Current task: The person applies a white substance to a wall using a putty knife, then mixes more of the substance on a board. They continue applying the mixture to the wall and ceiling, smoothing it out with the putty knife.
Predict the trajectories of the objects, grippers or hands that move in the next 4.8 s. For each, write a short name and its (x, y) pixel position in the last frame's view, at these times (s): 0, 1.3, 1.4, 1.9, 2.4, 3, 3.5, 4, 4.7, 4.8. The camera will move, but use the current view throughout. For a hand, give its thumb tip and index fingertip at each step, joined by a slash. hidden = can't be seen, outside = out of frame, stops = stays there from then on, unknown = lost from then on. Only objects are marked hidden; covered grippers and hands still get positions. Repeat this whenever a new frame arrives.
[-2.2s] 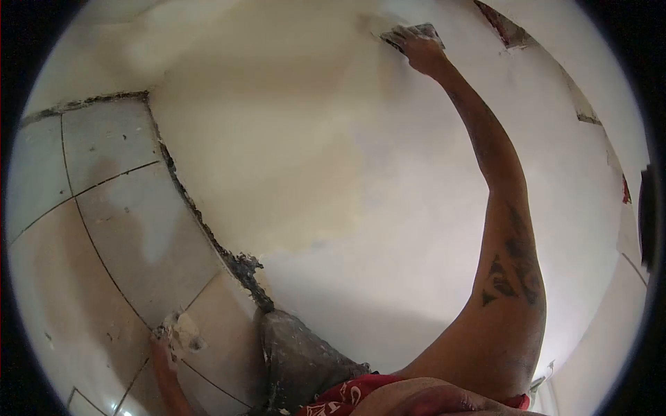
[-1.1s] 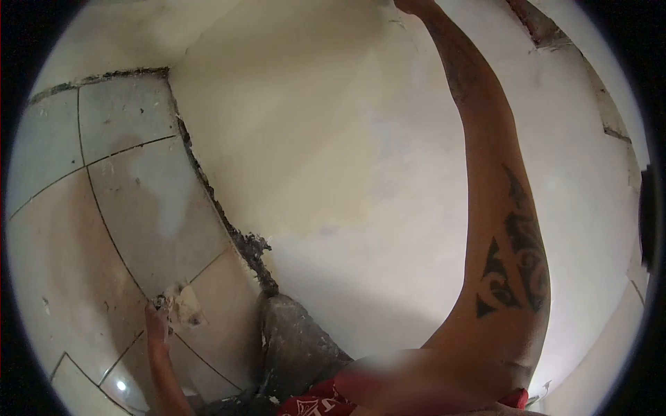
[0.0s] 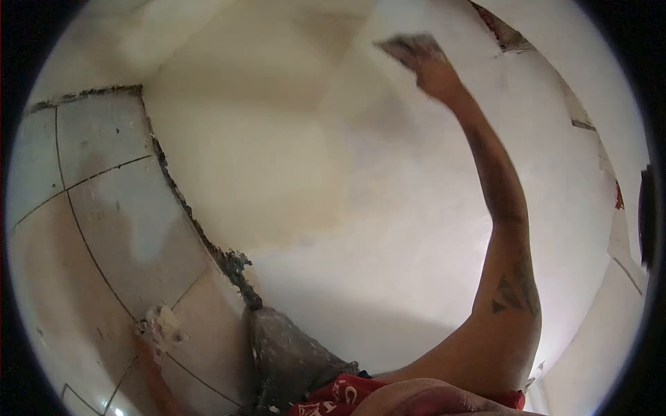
black wide putty spreader: (410, 48) (411, 129) (397, 147) (314, 213) (310, 234) (440, 6) (418, 1) (456, 41) (471, 40) (437, 20)
plaster-covered metal putty knife: (162, 328) (179, 328) (177, 328) (264, 256) (245, 293) (256, 295) (249, 294) stops
left hand: (146, 321)/(142, 321) (160, 326)/(157, 325) (159, 324)/(155, 323) (251, 282)/(238, 274) (236, 322)/(219, 299) (238, 286)/(213, 280) (230, 292)/(211, 288) (229, 299)/(218, 294) (228, 295)/(210, 297) (229, 295)/(209, 297)
right hand: (419, 64)/(386, 45) (408, 144)/(387, 124) (400, 162)/(381, 138) (331, 238)/(320, 208) (325, 242)/(303, 232) (438, 12)/outside (405, 2)/outside (450, 49)/(438, 36) (476, 49)/(461, 35) (444, 24)/(433, 14)

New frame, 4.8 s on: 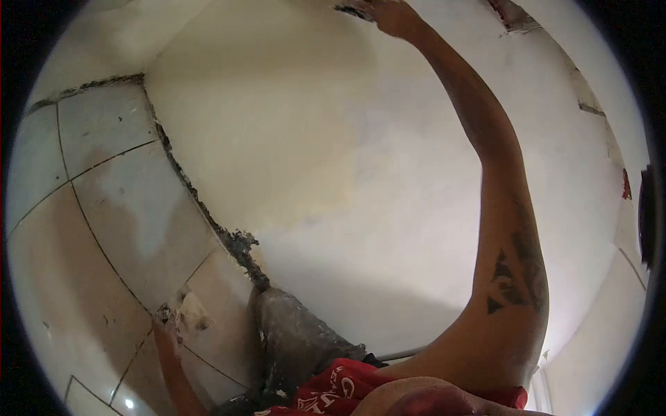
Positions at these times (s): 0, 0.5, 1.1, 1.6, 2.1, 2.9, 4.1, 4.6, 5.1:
black wide putty spreader: (360, 8) (352, 12) (427, 115) outside (391, 29) (302, 235) (263, 270) (413, 98) outside
plaster-covered metal putty knife: (188, 312) (187, 312) (188, 314) (186, 313) (188, 312) (206, 295) (212, 245) (197, 269) (221, 255)
left hand: (172, 312)/(163, 311) (170, 314)/(158, 315) (167, 311)/(159, 312) (165, 308)/(158, 308) (166, 307)/(162, 307) (178, 315)/(170, 311) (185, 250)/(183, 249) (176, 269)/(164, 272) (203, 239)/(194, 238)
right hand: (370, 11)/(354, 1) (346, 15)/(342, 7) (429, 120)/(408, 104) outside (390, 41)/(370, 27) (287, 261)/(284, 245) (281, 272)/(262, 274) (414, 117)/(414, 96) outside

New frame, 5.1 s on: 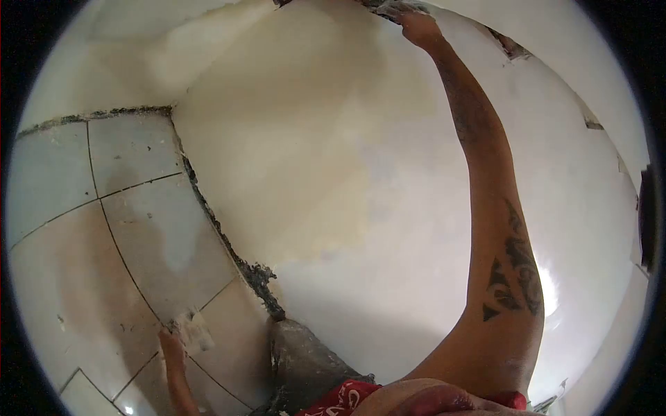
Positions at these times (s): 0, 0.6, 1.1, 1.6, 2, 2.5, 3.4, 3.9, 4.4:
black wide putty spreader: (395, 9) (374, 14) (381, 20) (416, 62) (444, 114) (368, 28) (427, 97) (415, 37) (408, 48)
left hand: (174, 320)/(170, 314) (175, 328)/(167, 329) (171, 329)/(170, 331) (172, 328)/(174, 329) (174, 326)/(175, 325) (176, 328)/(176, 326) (175, 328)/(171, 324) (176, 331)/(171, 330) (178, 325)/(177, 325)
right hand: (409, 23)/(395, 15) (362, 16)/(363, 14) (369, 29)/(361, 23) (413, 71)/(392, 59) (444, 124)/(421, 110) (370, 28)/(352, 21) (425, 109)/(405, 96) (420, 50)/(399, 35) (408, 56)/(389, 46)

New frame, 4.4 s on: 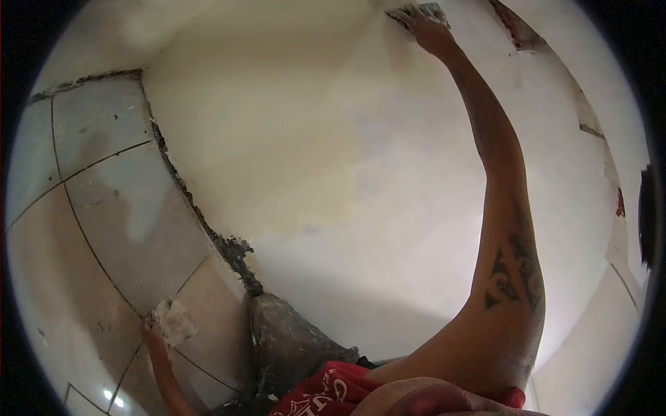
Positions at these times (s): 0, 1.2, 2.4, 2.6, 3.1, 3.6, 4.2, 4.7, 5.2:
black wide putty spreader: (417, 17) (368, 14) (285, 229) (287, 252) (303, 232) (278, 285) (485, 98) (427, 16) (446, 46)
plaster-covered metal putty knife: (174, 322) (172, 322) (236, 267) (253, 263) (259, 275) (213, 272) (215, 285) stops
left hand: (155, 311)/(154, 310) (152, 315)/(150, 313) (223, 279)/(217, 274) (241, 275)/(232, 263) (245, 273)/(246, 275) (192, 282)/(180, 276) (195, 279)/(190, 274) stops
right hand: (416, 25)/(396, 12) (362, 10)/(355, 2) (302, 248)/(295, 218) (288, 261)/(289, 242) (313, 241)/(299, 233) (288, 283)/(272, 285) (477, 106)/(487, 99) (435, 15)/(425, 8) (450, 55)/(438, 42)

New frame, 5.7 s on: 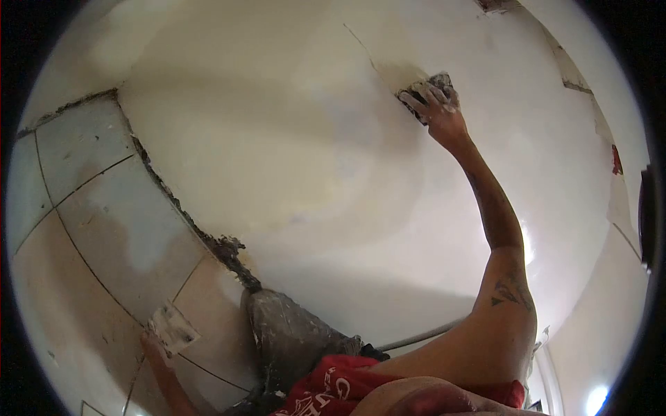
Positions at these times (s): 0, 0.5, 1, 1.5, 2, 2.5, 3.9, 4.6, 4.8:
black wide putty spreader: (429, 97) (402, 13) (396, 32) (391, 47) (429, 138) (281, 242) (260, 312) (379, 28) (356, 18)
plaster-covered metal putty knife: (173, 330) (173, 331) (171, 329) (169, 328) (176, 330) (190, 302) (178, 295) (199, 311) (205, 312)
right hand: (431, 109)/(407, 94) (419, 28)/(390, 9) unknown

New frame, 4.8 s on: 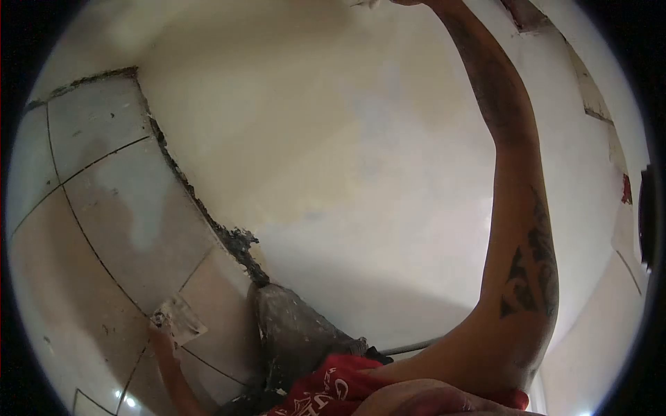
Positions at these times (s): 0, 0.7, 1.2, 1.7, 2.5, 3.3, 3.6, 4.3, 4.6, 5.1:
black wide putty spreader: (370, 2) (372, 23) (430, 90) (453, 178) hidden (383, 85) (403, 114) (415, 96) (409, 99) (400, 103)
plaster-covered metal putty knife: (180, 320) (179, 324) (180, 325) (186, 324) (187, 324) (191, 327) (190, 328) (188, 324) (188, 326) (194, 327)
left hand: (162, 321)/(151, 318) (164, 320)/(153, 316) (166, 321)/(156, 318) (171, 323)/(157, 323) (171, 323)/(159, 321) (178, 326)/(173, 322) (174, 328)/(162, 325) (173, 327)/(160, 323) (175, 323)/(165, 319) (178, 325)/(166, 321)
right hand: outside (385, 24)/(372, 20) (424, 99)/(406, 86) (447, 190)/(433, 176) (370, 46)/(359, 46) (373, 92)/(359, 83) (393, 125)/(378, 113) (418, 109)/(395, 96) (360, 58)/(351, 50) (393, 110)/(380, 101)

